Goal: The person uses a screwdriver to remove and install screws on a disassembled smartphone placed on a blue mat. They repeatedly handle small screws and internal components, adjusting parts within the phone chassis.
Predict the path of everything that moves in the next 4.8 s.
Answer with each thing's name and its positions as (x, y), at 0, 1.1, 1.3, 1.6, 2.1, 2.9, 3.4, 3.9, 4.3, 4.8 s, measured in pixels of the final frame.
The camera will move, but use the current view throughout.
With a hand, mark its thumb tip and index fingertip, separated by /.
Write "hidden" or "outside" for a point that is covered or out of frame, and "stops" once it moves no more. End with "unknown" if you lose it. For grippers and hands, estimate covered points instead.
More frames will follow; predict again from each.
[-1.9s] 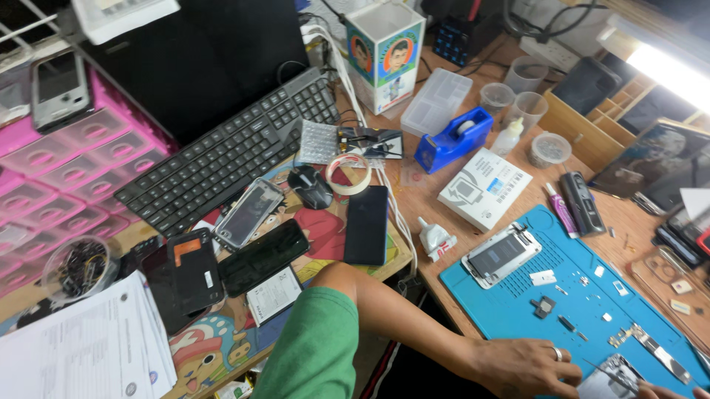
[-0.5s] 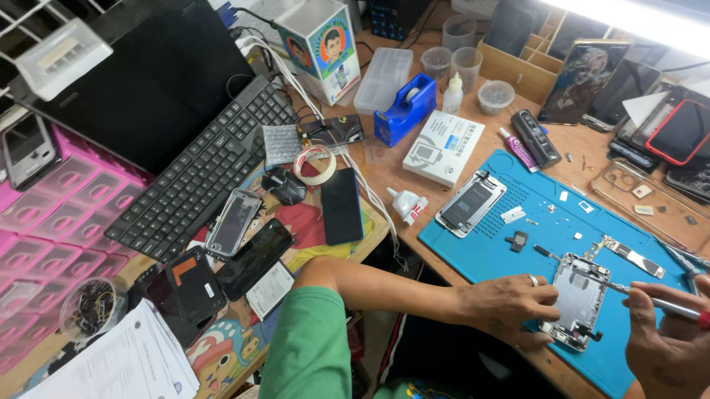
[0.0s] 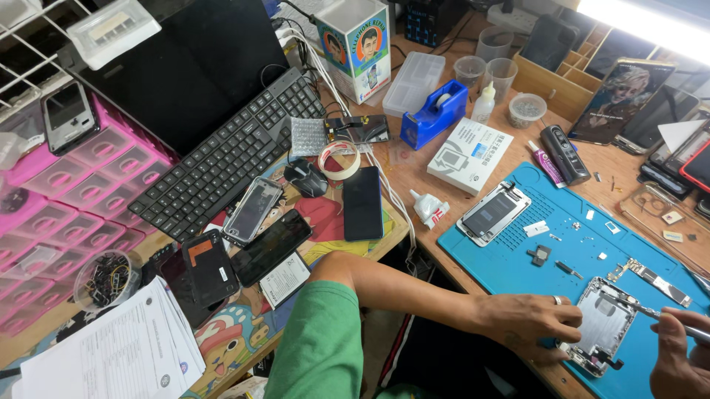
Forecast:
silver screwdriver with red cap: (674, 324) (651, 308) (647, 304) (647, 303) (675, 321) (669, 334) (657, 323) (672, 326) (678, 327) (684, 326)
left hand: (565, 362)/(563, 341) (570, 365)/(578, 354) (576, 368)/(592, 356) (579, 370)/(591, 359) (595, 359)/(600, 346) (581, 310)/(582, 303) (580, 310)/(591, 305) (576, 313)/(588, 306) (581, 286)/(584, 280) (577, 278)/(572, 276)
right hand: (670, 335)/(669, 332) (634, 308)/(683, 286) (631, 300)/(678, 280) (632, 300)/(679, 279) (657, 315)/outside (650, 325)/(705, 307) (642, 318)/(690, 300) (654, 318)/(706, 302) (659, 318)/outside (660, 316)/outside

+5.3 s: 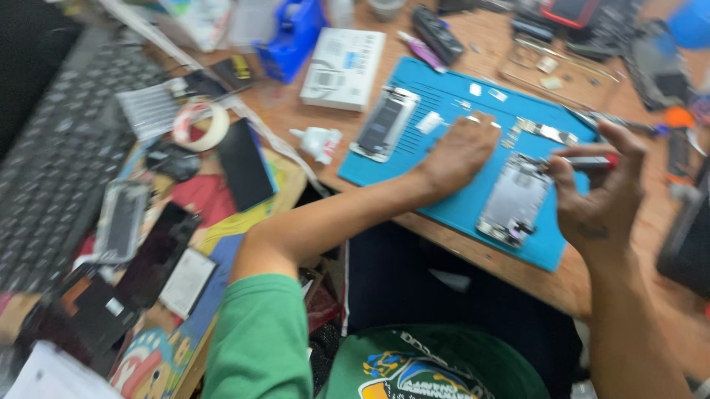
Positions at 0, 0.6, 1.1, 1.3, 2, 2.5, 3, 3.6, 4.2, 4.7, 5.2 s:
silver screwdriver with red cap: (575, 162) (627, 154) (632, 157) (629, 157) (621, 156) (615, 156) (607, 158) (557, 158) (545, 162) (541, 167) (538, 169)
left hand: (477, 147)/(489, 140) (489, 177)/(502, 171) (510, 232)/(524, 223) (511, 236)/(523, 224) (485, 236)/(521, 226) (484, 241)/(519, 224) (481, 238)/(517, 223) (480, 243)/(516, 222) (479, 206)/(482, 191) (475, 186)/(469, 172) (476, 187)/(469, 182)
right hand: (558, 158)/(601, 131) (606, 146)/(667, 124) (610, 153)/(673, 128) (609, 152)/(672, 129) (597, 151)/(658, 127) (591, 151)/(650, 127) (582, 152)/(641, 128) (541, 157)/(580, 126) (529, 162)/(562, 130) (527, 168)/(565, 132) (522, 174)/(557, 135)

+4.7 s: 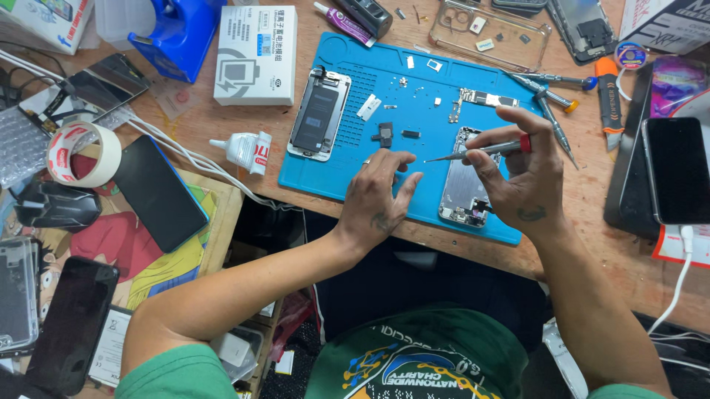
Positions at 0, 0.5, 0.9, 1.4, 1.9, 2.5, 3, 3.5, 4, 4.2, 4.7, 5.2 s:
silver screwdriver with red cap: (484, 152) (480, 154) (478, 156) (478, 157) (476, 160) (494, 160) (545, 205) (532, 214) (524, 215) (521, 215) (527, 219) (535, 220)
left hand: (420, 177)/(411, 162) (421, 178)/(413, 173) (421, 179)/(414, 172) (419, 179)/(414, 177) (419, 180)/(414, 180) (428, 185)/(417, 171) (450, 225)/(463, 198) (451, 227)/(463, 201) (451, 228)/(462, 203) (450, 228)/(462, 203) (449, 231)/(465, 203) (454, 218)/(465, 201)
right hand: (470, 153)/(502, 111) (466, 161)/(495, 116) (467, 161)/(494, 116) (465, 162)/(493, 118) (463, 163)/(491, 121) (479, 166)/(514, 123) (533, 208)/(580, 173) (519, 215)/(560, 184) (512, 217)/(552, 187) (508, 218)/(546, 189) (513, 222)/(553, 194) (523, 221)/(568, 196)

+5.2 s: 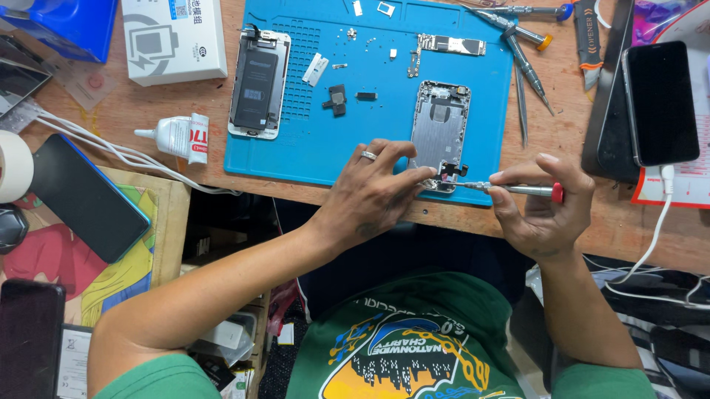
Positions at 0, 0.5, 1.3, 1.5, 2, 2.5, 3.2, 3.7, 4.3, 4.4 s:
silver screwdriver with red cap: (507, 188) (513, 189) (511, 189) (504, 187) (501, 189) (499, 188) (498, 188) (489, 189) (457, 181) (452, 179)
left hand: (419, 193)/(429, 173) (432, 189)/(424, 182) (433, 182)/(422, 180) (426, 185)/(425, 178) (419, 199)/(427, 184) (418, 200)/(428, 184) (418, 201)/(428, 184) (420, 201)/(426, 185) stops
right hand: (494, 189)/(543, 159) (503, 189)/(553, 157) (496, 188)/(546, 157) (490, 187)/(537, 158) (487, 188)/(535, 160) (485, 187)/(533, 155) (485, 188)/(530, 156) (472, 189)/(509, 157) (430, 193)/(447, 147) (442, 191)/(453, 149)

